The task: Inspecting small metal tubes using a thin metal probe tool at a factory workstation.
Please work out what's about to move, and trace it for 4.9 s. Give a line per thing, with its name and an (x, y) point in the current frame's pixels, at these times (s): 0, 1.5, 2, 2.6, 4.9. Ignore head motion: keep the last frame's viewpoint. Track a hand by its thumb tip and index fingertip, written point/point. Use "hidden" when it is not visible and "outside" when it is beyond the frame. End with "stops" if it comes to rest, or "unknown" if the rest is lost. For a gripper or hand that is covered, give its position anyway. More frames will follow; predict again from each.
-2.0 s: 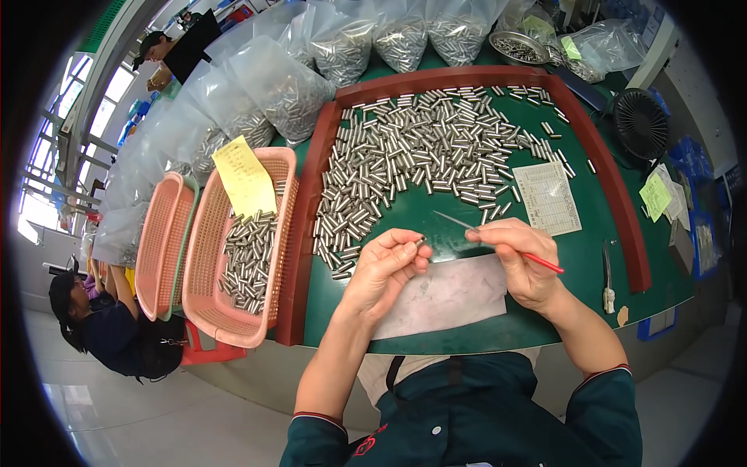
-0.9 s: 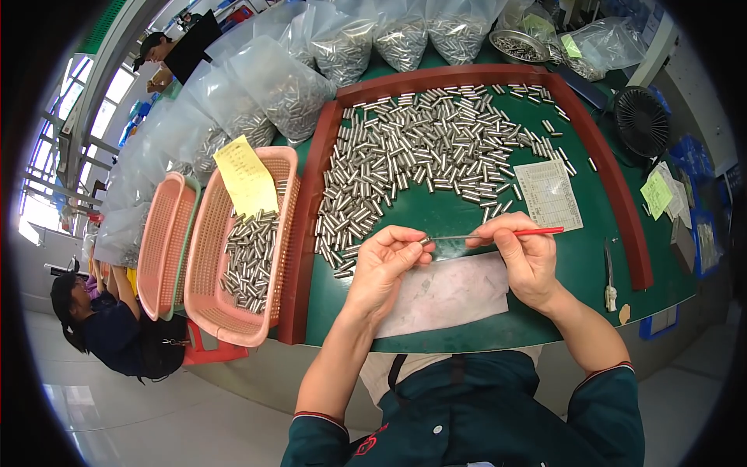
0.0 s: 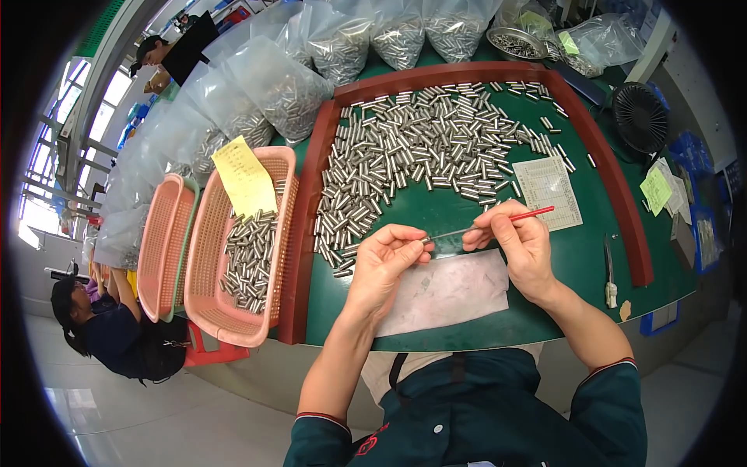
thin metal probe with red handle: (490, 224) (515, 212) (494, 213) (485, 219) (486, 238)
small steel tube: (425, 241) (422, 242) (421, 243) (420, 242) (358, 355)
left hand: (416, 244)/(418, 235) (411, 245)/(416, 237) (411, 246)/(414, 237) (410, 246)/(414, 236) (351, 354)/(358, 359)
right hand: (493, 217)/(475, 225) (520, 210)/(500, 209) (510, 200)/(487, 209) (500, 205)/(478, 215) (484, 228)/(479, 239)

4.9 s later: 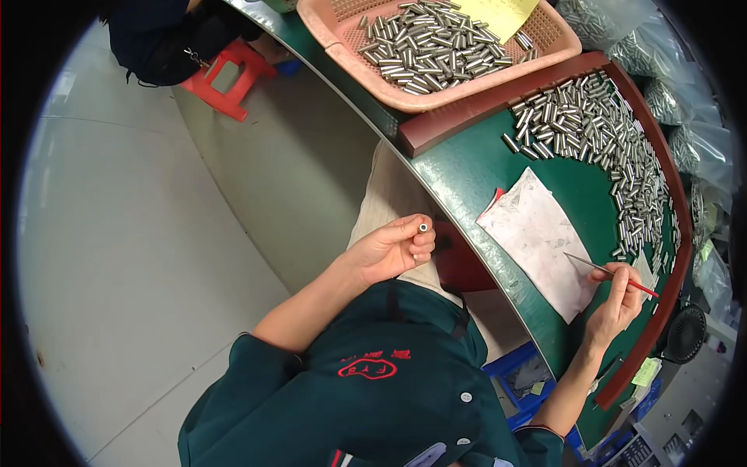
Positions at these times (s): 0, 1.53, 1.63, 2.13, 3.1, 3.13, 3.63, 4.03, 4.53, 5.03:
thin metal probe with red handle: (612, 274) (605, 273) (601, 275) (598, 276) (597, 280) (598, 280) (642, 293) (635, 280) (640, 290) (632, 277)
small steel tube: (423, 228) (594, 229) (641, 220) (629, 163) (617, 164) (617, 164) (618, 176) (620, 202) stops
left hand: (416, 220)/(418, 232) (584, 231)/(592, 213) (637, 214)/(643, 204) (626, 147)/(625, 153) (617, 149)/(613, 158) (617, 149)/(613, 158) (617, 158)/(612, 167) (621, 187)/(616, 191) stops
right hand: (621, 270)/(606, 268) (606, 263)/(594, 267) (600, 265)/(590, 268) (595, 267)/(588, 272) (593, 271)/(589, 276) (593, 271)/(590, 276) (638, 289)/(645, 281) (626, 277)/(638, 269) (631, 279)/(645, 274) (623, 274)/(637, 267)

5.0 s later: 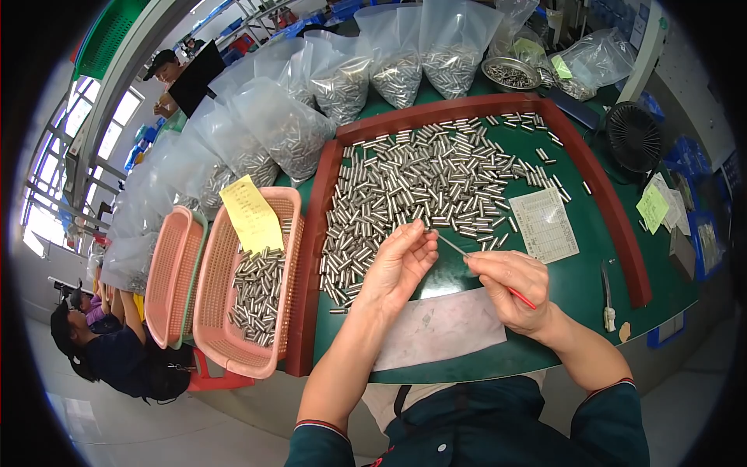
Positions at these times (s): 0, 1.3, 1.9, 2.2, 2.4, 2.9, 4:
thin metal probe with red handle: (482, 267) (512, 264) (510, 264) (507, 264) (505, 264) (498, 262) (485, 268)
small steel tube: (426, 229) (251, 234) hidden hidden hidden hidden hidden
left hand: (411, 223)/(415, 227) (245, 226)/(204, 222) (434, 230)/(435, 221) (434, 234)/(432, 229) (434, 234)/(433, 231) (425, 229)/(429, 220) (426, 229)/(426, 219)
right hand: (477, 274)/(471, 264) (498, 255)/(490, 244) (491, 261)/(489, 246) (488, 261)/(486, 249) (488, 261)/(484, 249) (486, 263)/(484, 251) (480, 273)/(478, 265)

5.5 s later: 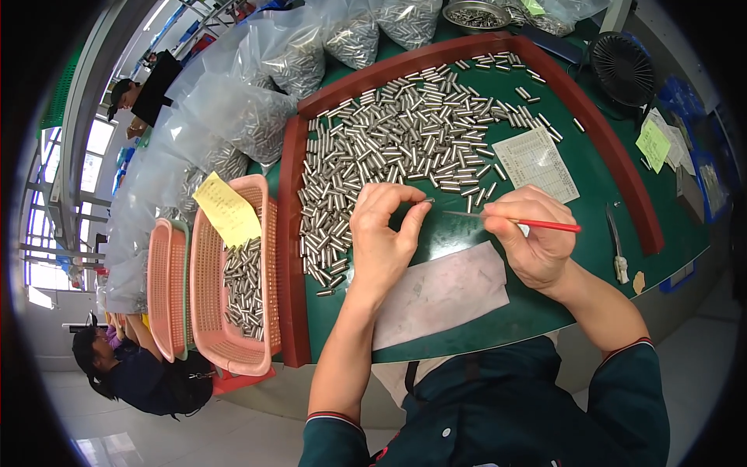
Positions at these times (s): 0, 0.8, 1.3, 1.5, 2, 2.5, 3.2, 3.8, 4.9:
thin metal probe with red handle: (510, 219) (483, 221) (495, 226) (493, 237) (503, 231) (493, 230) (487, 237) (494, 239) (500, 216)
small steel tube: (427, 201) (439, 214) (448, 207) (418, 201) (428, 204) (437, 210) (433, 204) (410, 186) (436, 206)
left hand: (420, 208)/(414, 199) (435, 220)/(431, 210) (435, 215)/(437, 213) (408, 209)/(405, 205) (418, 198)/(422, 202) (426, 206)/(428, 207) (425, 206)/(425, 204) (407, 193)/(408, 187) (431, 210)/(435, 203)
right hand: (474, 225)/(484, 211) (464, 226)/(478, 215) (469, 226)/(478, 215) (464, 228)/(469, 221) (474, 226)/(478, 219) (466, 229)/(469, 221) (457, 236)/(470, 222) (465, 238)/(475, 224) (476, 215)/(480, 206)

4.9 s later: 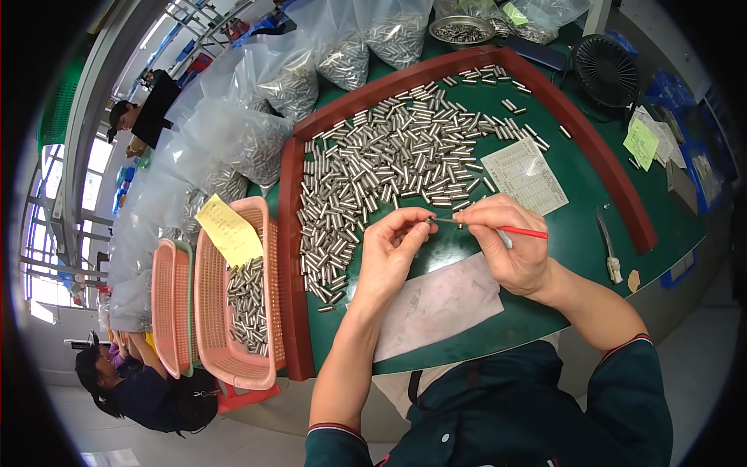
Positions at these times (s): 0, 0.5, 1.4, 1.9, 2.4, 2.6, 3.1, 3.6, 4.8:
thin metal probe with red handle: (487, 226) (493, 238) (489, 234) (482, 235) (467, 246) (475, 243) (496, 232) (488, 242) (476, 250)
small steel tube: (428, 221) (416, 214) (425, 225) (426, 228) (420, 224) (425, 227) (422, 221) (420, 221) (348, 303)
left hand: (424, 225)/(427, 218) (411, 220)/(415, 211) (424, 232)/(424, 220) (429, 236)/(423, 225) (419, 230)/(413, 222) (422, 232)/(417, 225) (420, 227)/(414, 216) (415, 229)/(408, 218) (346, 312)/(340, 304)
right hand: (464, 227)/(467, 219) (466, 233)/(471, 226) (464, 232)/(469, 226) (459, 236)/(463, 229) (457, 247)/(452, 240) (456, 241)/(462, 233) (470, 232)/(478, 229) (463, 243)/(469, 236) (463, 255)/(461, 247)

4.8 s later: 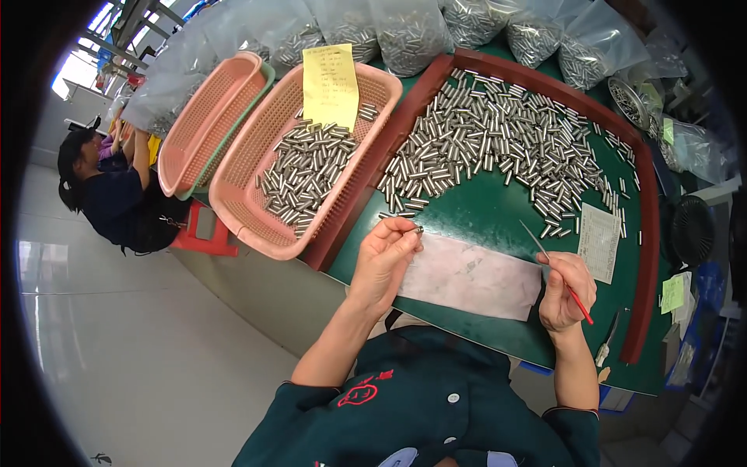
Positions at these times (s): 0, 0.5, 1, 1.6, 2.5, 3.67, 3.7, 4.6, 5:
thin metal probe with red handle: (558, 271) (557, 269) (557, 271) (527, 298) (503, 297) (543, 278) (545, 277) (546, 273) (543, 267)
small steel tube: (417, 230) (418, 230) (405, 219) (444, 249) (444, 252) hidden hidden (365, 317) (373, 315)
left hand: (410, 236)/(407, 226) (412, 237)/(409, 224) (391, 224)/(397, 218) (433, 247)/(440, 245) (435, 250)/(440, 249) (427, 235)/(422, 237) (427, 233)/(421, 235) (349, 306)/(364, 312) (360, 305)/(369, 314)
right hand: (546, 266)/(550, 260) (543, 264)/(548, 260) (544, 266)/(549, 262) (506, 298)/(519, 285) (482, 298)/(492, 291) (532, 269)/(533, 264) (532, 270)/(531, 263) (540, 273)/(537, 262) (545, 274)/(537, 259)

